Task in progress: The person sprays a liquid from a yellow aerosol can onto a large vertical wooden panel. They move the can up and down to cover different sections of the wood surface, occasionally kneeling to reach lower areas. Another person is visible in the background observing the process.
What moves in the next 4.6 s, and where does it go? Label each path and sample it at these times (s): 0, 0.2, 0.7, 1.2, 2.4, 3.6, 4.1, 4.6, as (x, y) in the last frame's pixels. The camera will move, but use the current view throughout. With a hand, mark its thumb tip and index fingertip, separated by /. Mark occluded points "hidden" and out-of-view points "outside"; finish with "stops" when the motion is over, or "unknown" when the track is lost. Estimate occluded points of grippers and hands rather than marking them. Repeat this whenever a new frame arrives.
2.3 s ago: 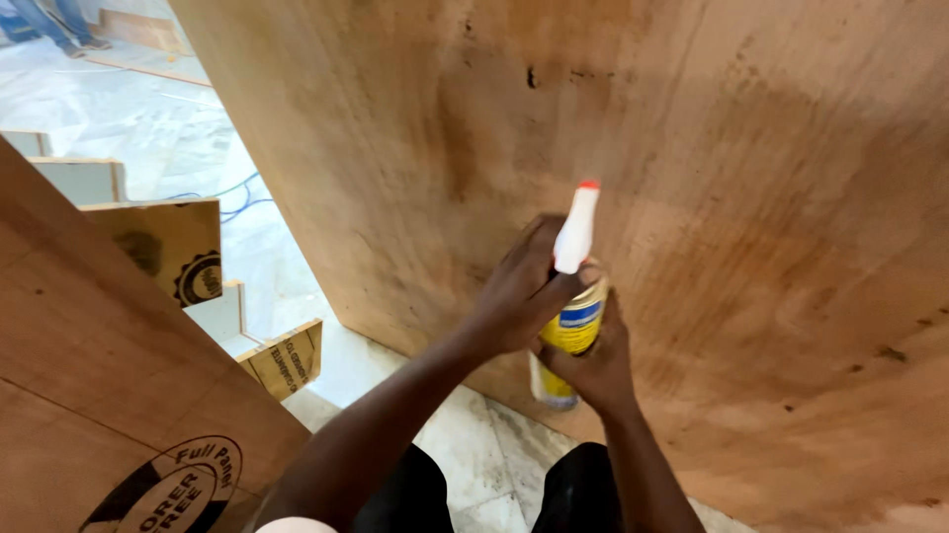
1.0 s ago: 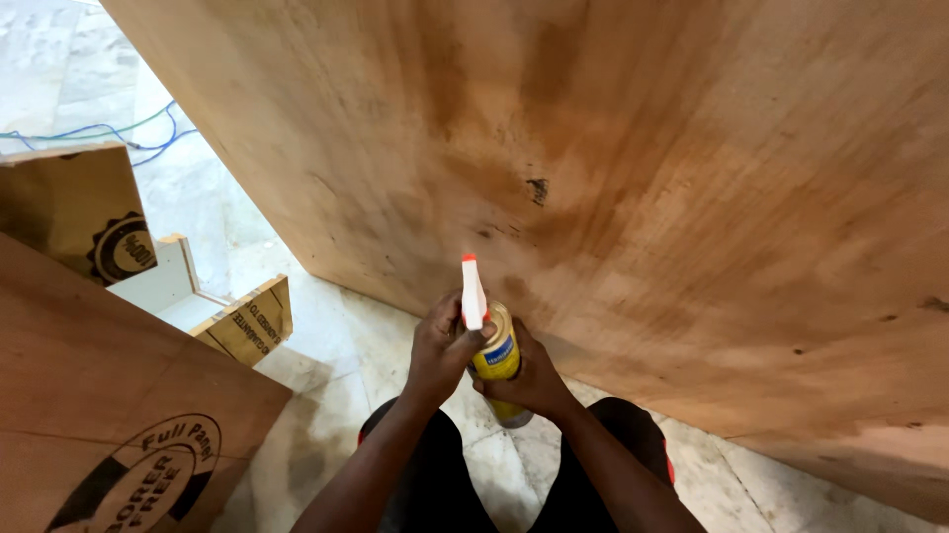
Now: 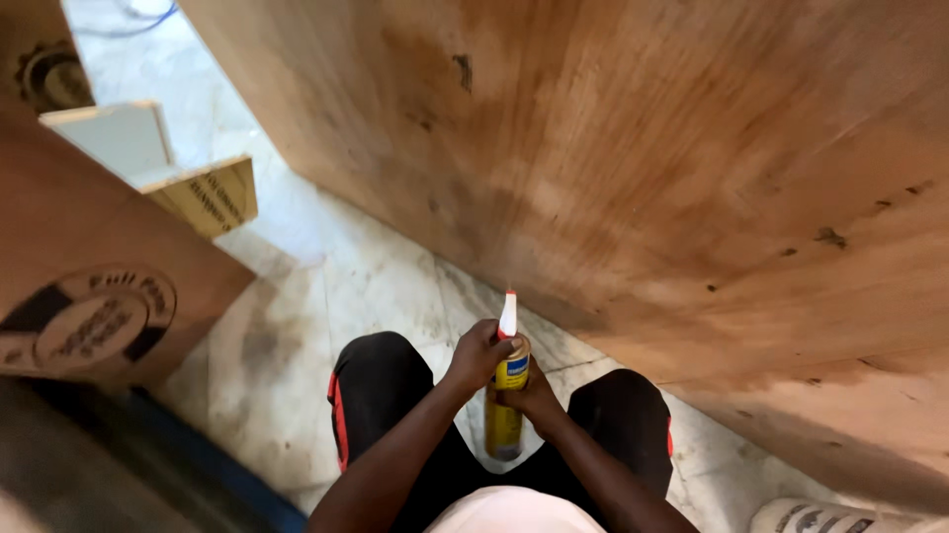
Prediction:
yellow spray can with white trigger nozzle: (507, 392) (511, 423) (525, 432) (527, 451) (308, 292) (214, 235) (210, 336) (232, 325)
left hand: (518, 344)/(511, 337) (531, 366)/(518, 353) (534, 387)/(525, 360) (538, 394)/(528, 381) (242, 222)/(246, 198) (147, 176)/(153, 193) (146, 311)/(160, 320) (174, 319)/(190, 330)
right hand: (494, 398)/(501, 359) (504, 421)/(503, 387) (516, 440)/(514, 398) (519, 452)/(517, 414) (289, 311)/(286, 248) (180, 246)/(179, 210) (174, 349)/(172, 324) (205, 342)/(197, 324)

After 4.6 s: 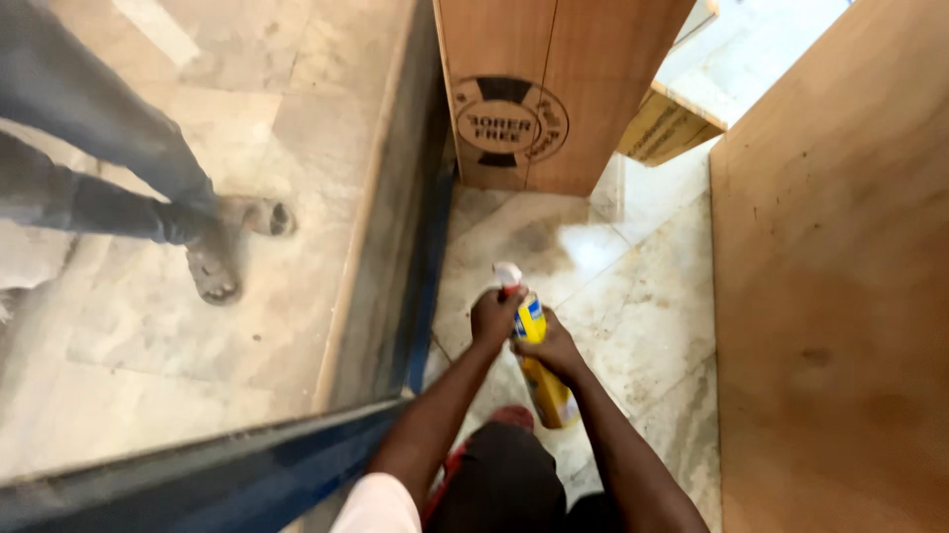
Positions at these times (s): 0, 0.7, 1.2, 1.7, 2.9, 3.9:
yellow spray can with white trigger nozzle: (541, 360) (542, 378) (522, 405) (525, 382) (554, 349) (682, 509)
left hand: (527, 294)/(515, 304) (510, 326)/(511, 329) (485, 373)/(491, 377) (509, 330)/(505, 328) (568, 294)/(558, 295) (707, 520)/(729, 469)
right hand: (517, 349)/(528, 317) (524, 382)/(527, 340) (514, 425)/(506, 382) (508, 389)/(518, 351) (534, 336)/(564, 313) (624, 480)/(680, 464)

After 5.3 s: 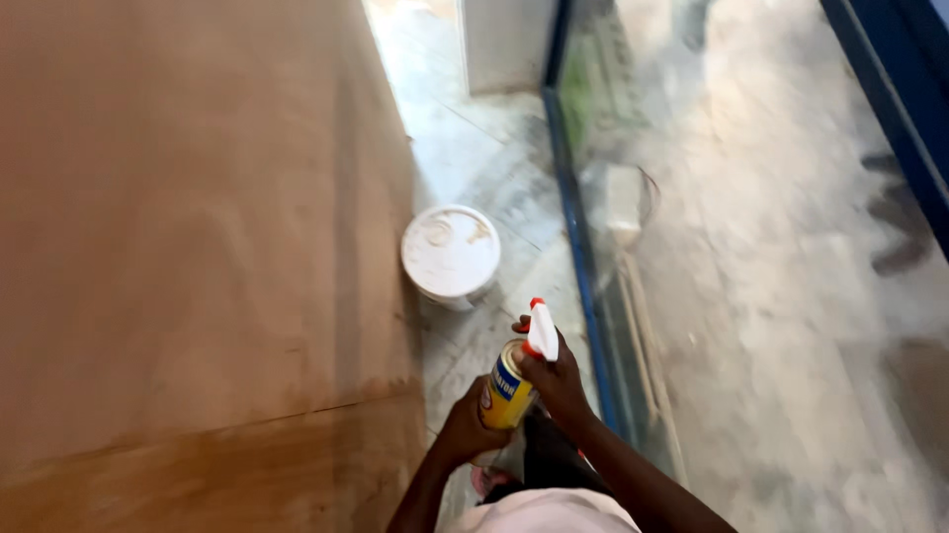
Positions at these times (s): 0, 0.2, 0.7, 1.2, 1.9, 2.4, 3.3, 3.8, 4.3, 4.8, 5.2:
yellow spray can with white trigger nozzle: (506, 397) (543, 391) (593, 291) (607, 212) (586, 193) (573, 209) (587, 117) outside outside hidden hidden
white plastic bucket with lid: (451, 255) (451, 255) (451, 255) (506, 227) (539, 243) (554, 256) (651, 254) hidden hidden hidden hidden
left hand: (513, 433)/(502, 379) (536, 433)/(536, 381) (604, 326)/(586, 287) (501, 256)/(479, 255) (529, 282)/(503, 255) (542, 301)/(518, 262) (570, 195)/(535, 155) outside (275, 20)/(220, 0) outside outside
right hand: (517, 358)/(521, 323) (572, 356)/(574, 336) (606, 243)/(610, 224) (610, 186)/(612, 174) (596, 180)/(599, 167) (565, 188)/(565, 174) (589, 23)/(572, 3) outside unknown

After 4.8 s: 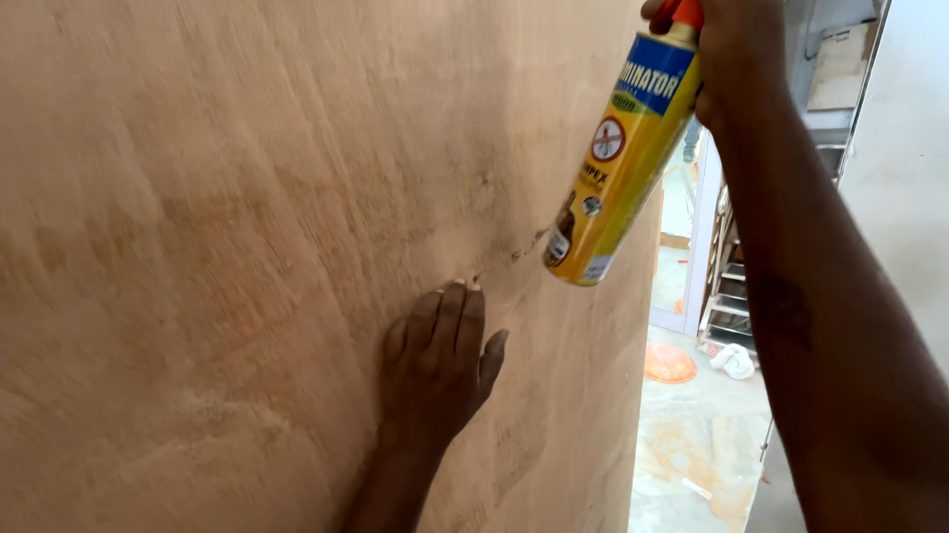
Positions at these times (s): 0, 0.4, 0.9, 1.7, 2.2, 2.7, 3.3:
yellow spray can with white trigger nozzle: (615, 160) (690, 165) (670, 118) (656, 89) (647, 41) (640, 44) (627, 34)
left hand: (499, 328)/(473, 285) (496, 325)/(477, 291) (674, 226)/(612, 113) (624, 176)/(610, 65) (607, 132)/(608, 12) (599, 134)/(602, 12) (599, 130)/(582, 3)
right hand: outside outside/(759, 1) outside outside outside outside outside

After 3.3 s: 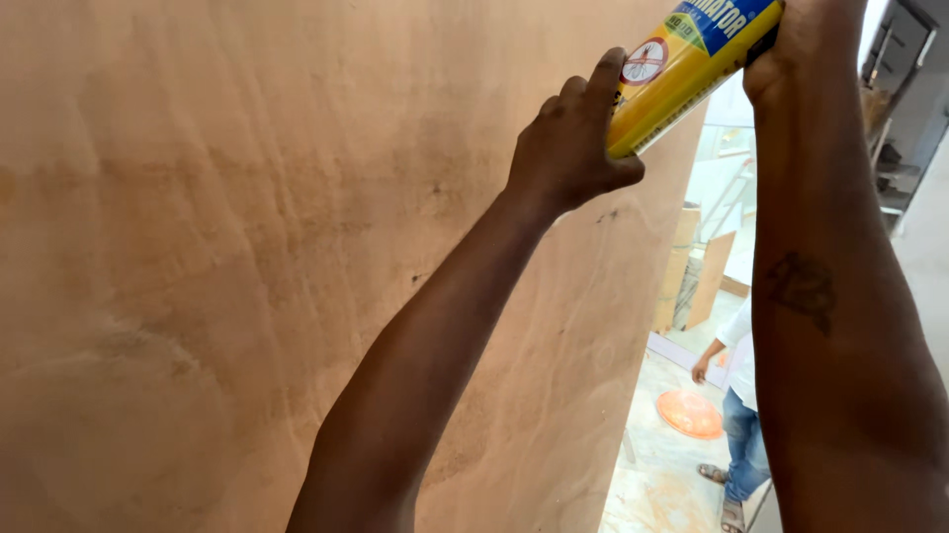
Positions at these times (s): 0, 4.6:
yellow spray can with white trigger nozzle: (666, 81) outside
left hand: (627, 171)/(619, 50) outside

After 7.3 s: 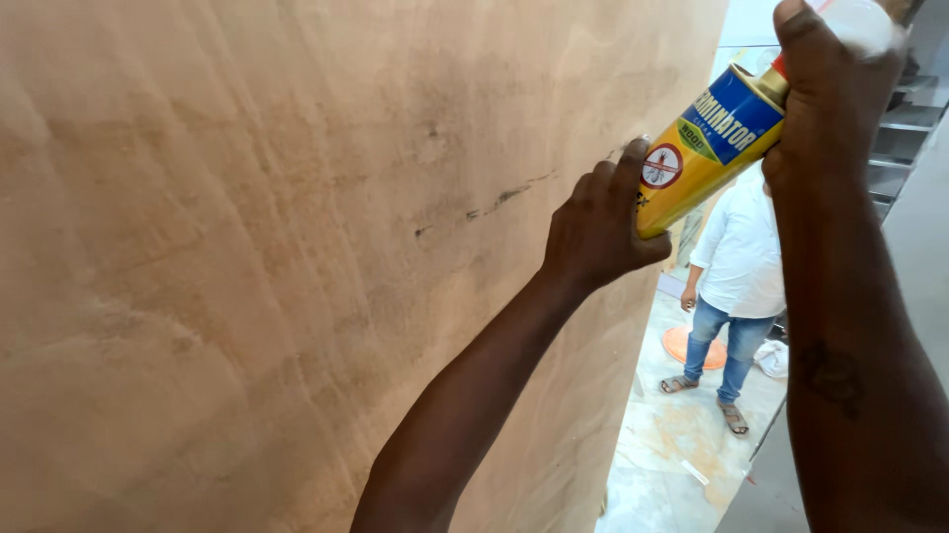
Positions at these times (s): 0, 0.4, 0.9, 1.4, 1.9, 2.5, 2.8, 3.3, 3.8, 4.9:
yellow spray can with white trigger nozzle: (690, 166) (695, 195) (680, 219) (670, 243) (638, 256) (586, 277) (534, 296) (384, 327) (191, 369) outside
left hand: (656, 239)/(640, 135) (665, 258)/(645, 170) (657, 275)/(646, 193) (647, 299)/(623, 222) (618, 315)/(586, 243) (574, 329)/(533, 277) (536, 338)/(480, 297) (417, 366)/(326, 336) (272, 390)/(115, 387) (324, 441)/(239, 424)
right hand: (791, 31)/(822, 9) (798, 63)/(800, 65) (778, 102)/(783, 104) (738, 129)/(747, 118) (680, 146)/(697, 121) (613, 180)/(634, 148) (539, 196)/(568, 161) (357, 221)/(390, 180) (101, 248)/(140, 249) outside

